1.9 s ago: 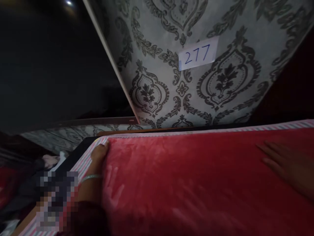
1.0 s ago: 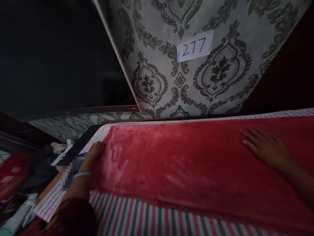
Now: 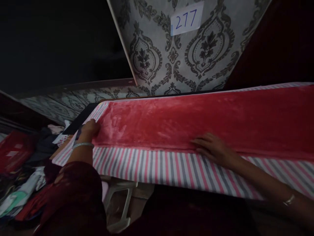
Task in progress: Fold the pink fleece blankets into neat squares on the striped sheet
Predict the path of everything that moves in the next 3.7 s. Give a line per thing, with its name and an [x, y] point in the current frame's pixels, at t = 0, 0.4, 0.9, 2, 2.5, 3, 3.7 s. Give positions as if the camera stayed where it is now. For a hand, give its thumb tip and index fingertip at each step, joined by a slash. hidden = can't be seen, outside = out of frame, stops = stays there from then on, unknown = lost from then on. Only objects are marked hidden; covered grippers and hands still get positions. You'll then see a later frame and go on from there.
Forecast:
pink fleece blanket: [218, 123] [218, 122] [218, 121] [202, 121] stops
left hand: [99, 122]/[96, 123] [132, 146]/[134, 141] [129, 146]/[132, 143] [168, 131]/[166, 119] [168, 131]/[167, 119] [168, 132]/[167, 120] [198, 125]/[191, 113]
right hand: [198, 147]/[190, 142] [194, 150]/[187, 145] [198, 147]/[192, 147] [241, 133]/[242, 121] [241, 127]/[238, 117] [220, 112]/[215, 113] [208, 118]/[204, 111]

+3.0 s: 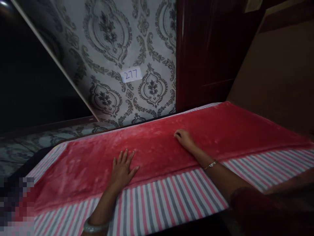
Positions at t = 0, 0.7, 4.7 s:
left hand: [136, 165]/[133, 152] [160, 151]/[155, 140] [72, 168]/[72, 163]
right hand: [175, 134]/[173, 136] [169, 142]/[166, 136] unknown

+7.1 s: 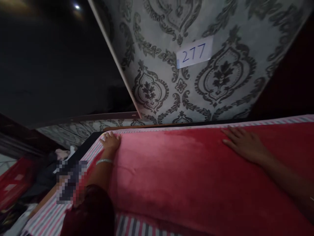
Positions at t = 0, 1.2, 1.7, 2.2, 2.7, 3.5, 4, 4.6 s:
left hand: [120, 135]/[113, 132] [132, 174]/[132, 161] [121, 178]/[116, 166] [197, 152]/[191, 138] [205, 151]/[198, 137] [200, 149]/[195, 136] [195, 149]/[189, 137] [200, 136]/[193, 125]
right hand: [223, 138]/[222, 129] [222, 138]/[220, 129] [208, 188]/[198, 168] [247, 163]/[234, 150] [286, 153]/[283, 139] [288, 131]/[277, 121] outside [260, 136]/[247, 122]

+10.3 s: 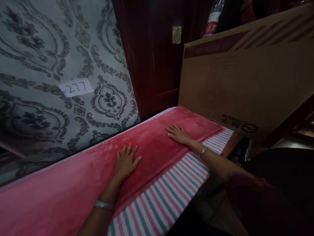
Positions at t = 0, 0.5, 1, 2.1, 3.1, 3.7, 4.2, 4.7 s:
right hand: [167, 135]/[165, 129] [151, 154]/[150, 144] [164, 136]/[163, 130] [165, 139]/[163, 133] [109, 174]/[104, 164] [177, 125]/[178, 122] [137, 140]/[135, 134] [172, 118]/[171, 115]

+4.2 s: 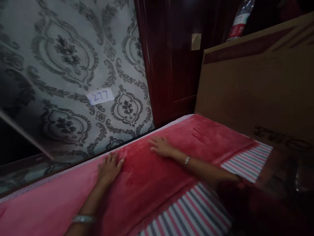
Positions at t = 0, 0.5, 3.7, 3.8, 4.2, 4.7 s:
left hand: [119, 162]/[115, 155] [126, 161]/[122, 152] [130, 158]/[125, 150] [128, 156]/[124, 150] [139, 171]/[136, 160] [134, 183]/[130, 171]
right hand: [152, 148]/[149, 142] [188, 126]/[187, 122] [218, 127]/[221, 124] [206, 133]/[206, 127] [192, 153]/[187, 144] [194, 154]/[189, 144]

